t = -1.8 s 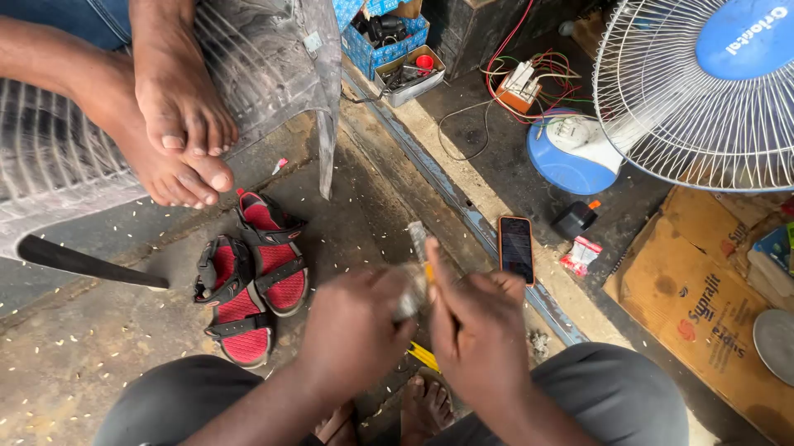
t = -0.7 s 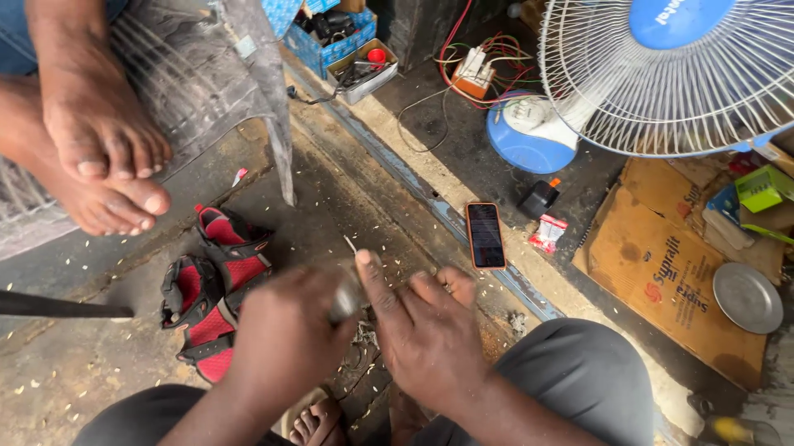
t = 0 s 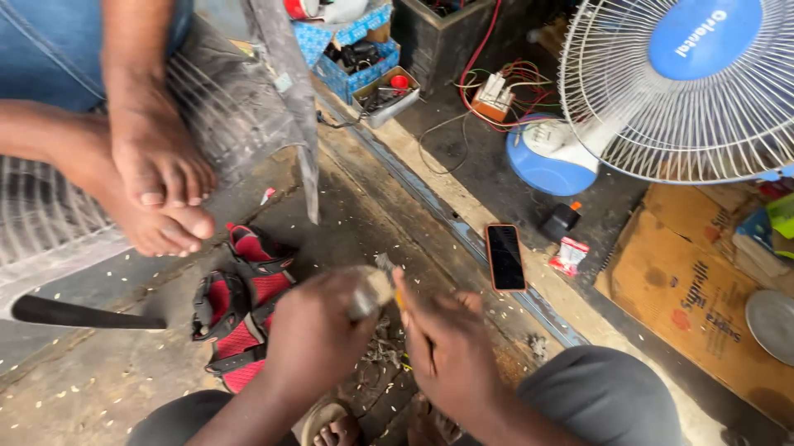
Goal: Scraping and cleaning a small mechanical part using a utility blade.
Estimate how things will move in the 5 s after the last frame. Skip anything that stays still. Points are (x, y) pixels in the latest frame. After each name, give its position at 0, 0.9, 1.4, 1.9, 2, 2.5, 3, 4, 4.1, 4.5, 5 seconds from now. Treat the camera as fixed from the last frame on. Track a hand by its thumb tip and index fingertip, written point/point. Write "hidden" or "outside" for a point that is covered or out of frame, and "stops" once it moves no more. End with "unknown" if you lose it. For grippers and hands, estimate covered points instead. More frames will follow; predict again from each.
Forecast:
curved metal brake shoe: (368, 291) (358, 282) (374, 301) (389, 322) (365, 294) (397, 327) (386, 315) (402, 333) (380, 306) (384, 304) (370, 273)
orange utility blade: (398, 295) (389, 308) (403, 296) (398, 276) (391, 291) (413, 286) (405, 294) (416, 289) (395, 292) (424, 296) (458, 294)
left hand: (376, 323)/(375, 302) (363, 307)/(356, 303) (384, 328)/(388, 292) (383, 342)/(380, 312) (375, 324)/(375, 300) (393, 352)/(388, 316) (377, 327)/(372, 291) (400, 358)/(399, 320) (390, 332)/(396, 306) (389, 328)/(390, 283) (380, 284)/(379, 282)
right hand: (407, 317)/(397, 272) (401, 330)/(393, 283) (411, 324)/(403, 275) (410, 322)/(400, 276) (403, 329)/(395, 282) (416, 316)/(409, 268) (414, 315)/(407, 268) (419, 314)/(412, 270) (414, 322)/(407, 277) (424, 318)/(427, 266) (451, 300)/(460, 246)

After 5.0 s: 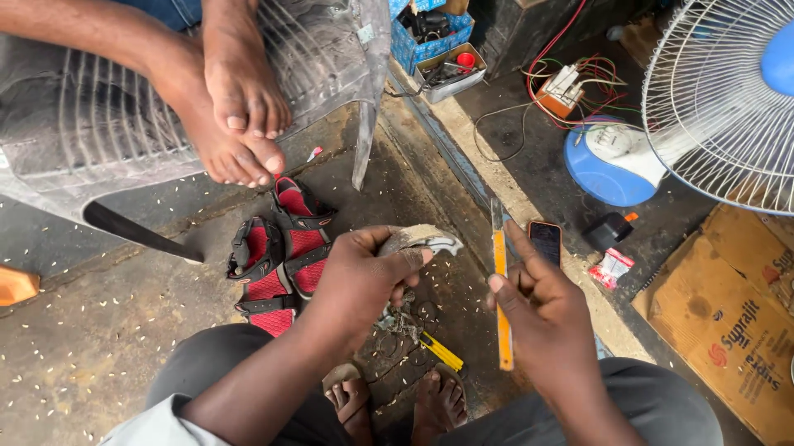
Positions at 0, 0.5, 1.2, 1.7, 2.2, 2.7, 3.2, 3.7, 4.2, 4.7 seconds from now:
curved metal brake shoe: (419, 240) (423, 244) (424, 252) (413, 232) (423, 253) (434, 265) (417, 242) (432, 256) (447, 290) (426, 266)
orange utility blade: (501, 279) (457, 273) (456, 262) (453, 264) (451, 255) (455, 256) (458, 267) (478, 258) (472, 261) (451, 269)
left hand: (429, 254)/(427, 251) (436, 257)/(434, 261) (420, 259)/(426, 242) (423, 255)/(433, 252) (438, 290)/(454, 258) (434, 292)/(435, 258) (421, 262)/(424, 240) (448, 275)/(444, 268) (447, 313)/(447, 263) (421, 290)/(414, 240)
right hand: (494, 283)/(512, 231) (468, 305)/(471, 256) (473, 311)/(467, 266) (471, 310)/(467, 263) (474, 311)/(466, 262) (477, 312)/(468, 260) (479, 307)/(472, 261) (490, 292)/(496, 241) (476, 299)/(481, 243) (462, 307)/(470, 250)

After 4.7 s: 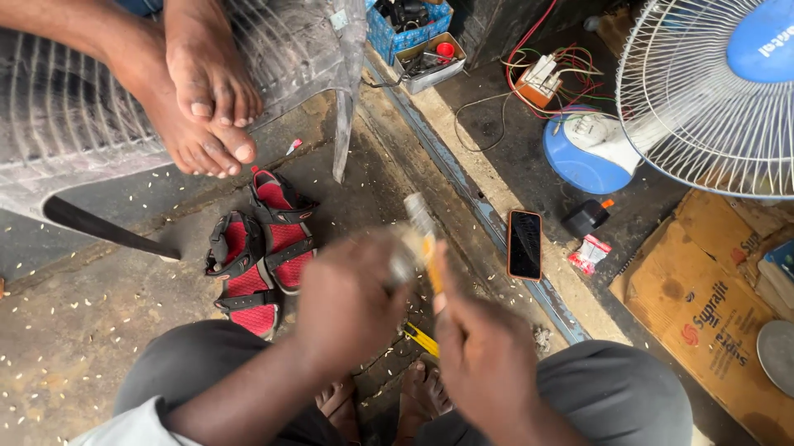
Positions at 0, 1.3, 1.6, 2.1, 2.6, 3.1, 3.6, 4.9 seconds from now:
curved metal brake shoe: (406, 256) (389, 253) (388, 247) (395, 266) (399, 264) (385, 244) (380, 238) (393, 257)
orange utility blade: (431, 259) (404, 229) (403, 233) (414, 227) (419, 224) (402, 233) (392, 243) (410, 220)
left hand: (401, 281)/(393, 230) (392, 282)/(391, 243) (389, 283)/(389, 241) (391, 295)/(385, 264) (391, 282)/(391, 247) (383, 272)/(374, 239) (380, 275)/(371, 236) (387, 280)/(377, 253)
right hand: (442, 297)/(449, 239) (421, 316)/(425, 249) (421, 324)/(424, 253) (431, 310)/(434, 244) (430, 310)/(435, 239) (423, 319)/(423, 250) (419, 321)/(422, 254) (422, 304)/(430, 241)

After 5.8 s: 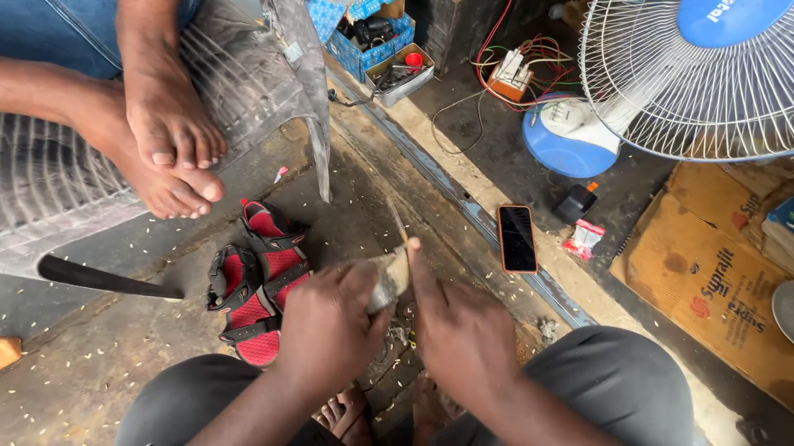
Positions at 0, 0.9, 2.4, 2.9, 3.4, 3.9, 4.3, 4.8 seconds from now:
curved metal brake shoe: (388, 280) (379, 285) (387, 271) (397, 285) (391, 271) (387, 268) (388, 275) (385, 264)
orange utility blade: (403, 235) (386, 249) (402, 255) (410, 247) (406, 257) (398, 259) stops
left hand: (383, 307)/(379, 266) (383, 306)/(372, 281) (392, 299)/(378, 268) (397, 310)/(386, 274) (391, 296)/(370, 266) stops
right hand: (425, 307)/(419, 246) (416, 328)/(408, 267) (425, 322)/(419, 263) (432, 308)/(425, 249) (432, 322)/(423, 262) (426, 329)/(419, 268) (429, 324)/(421, 260) (425, 323)/(418, 265)

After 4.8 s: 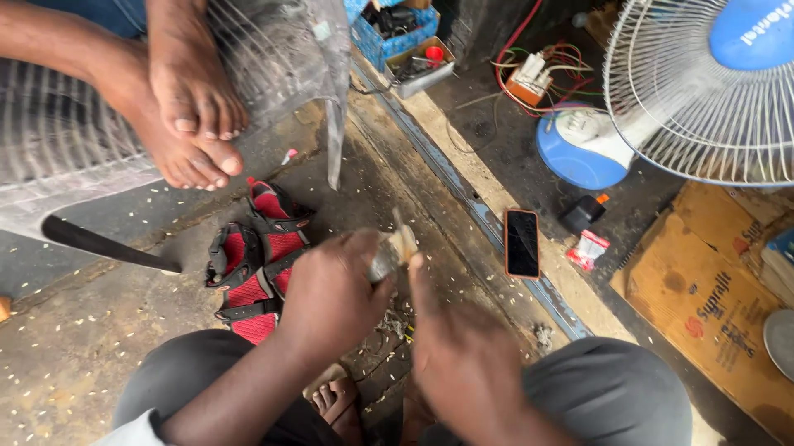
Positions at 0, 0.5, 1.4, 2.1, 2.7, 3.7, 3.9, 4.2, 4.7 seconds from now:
curved metal brake shoe: (390, 253) (401, 277) (397, 282) (384, 246) (389, 253) (393, 249) (400, 264) (396, 253) (396, 270)
orange utility blade: (406, 245) (423, 238) (416, 240) (410, 255) (418, 248) (416, 249) (423, 250) (421, 242) (416, 238)
left hand: (393, 285)/(377, 253) (396, 298)/(384, 268) (395, 308)/(385, 278) (392, 280)/(382, 250) (395, 286)/(381, 248) (392, 277)/(373, 252) (401, 295)/(394, 264) (399, 281)/(387, 252) (396, 287)/(386, 258)
right hand: (426, 315)/(425, 256) (438, 307)/(437, 248) (431, 311)/(432, 249) (431, 314)/(430, 252) (434, 308)/(431, 249) (436, 308)/(436, 249) (437, 299)/(435, 246) stops

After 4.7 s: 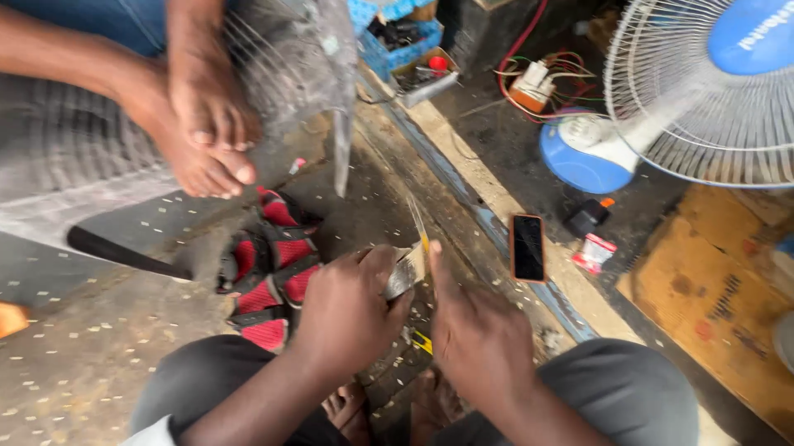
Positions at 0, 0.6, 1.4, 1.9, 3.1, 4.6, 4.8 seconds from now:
curved metal brake shoe: (404, 271) (412, 269) (400, 255) (392, 247) (396, 254) (392, 246) (411, 277)
orange utility blade: (424, 240) (430, 243) (420, 248) (424, 245) (412, 252) (410, 249) (428, 233)
left hand: (404, 288)/(395, 260) (408, 293)/(394, 257) (398, 279)/(383, 245) (398, 276)/(385, 243) (408, 285)/(397, 253) (396, 277)/(392, 243) (401, 292)/(395, 257)

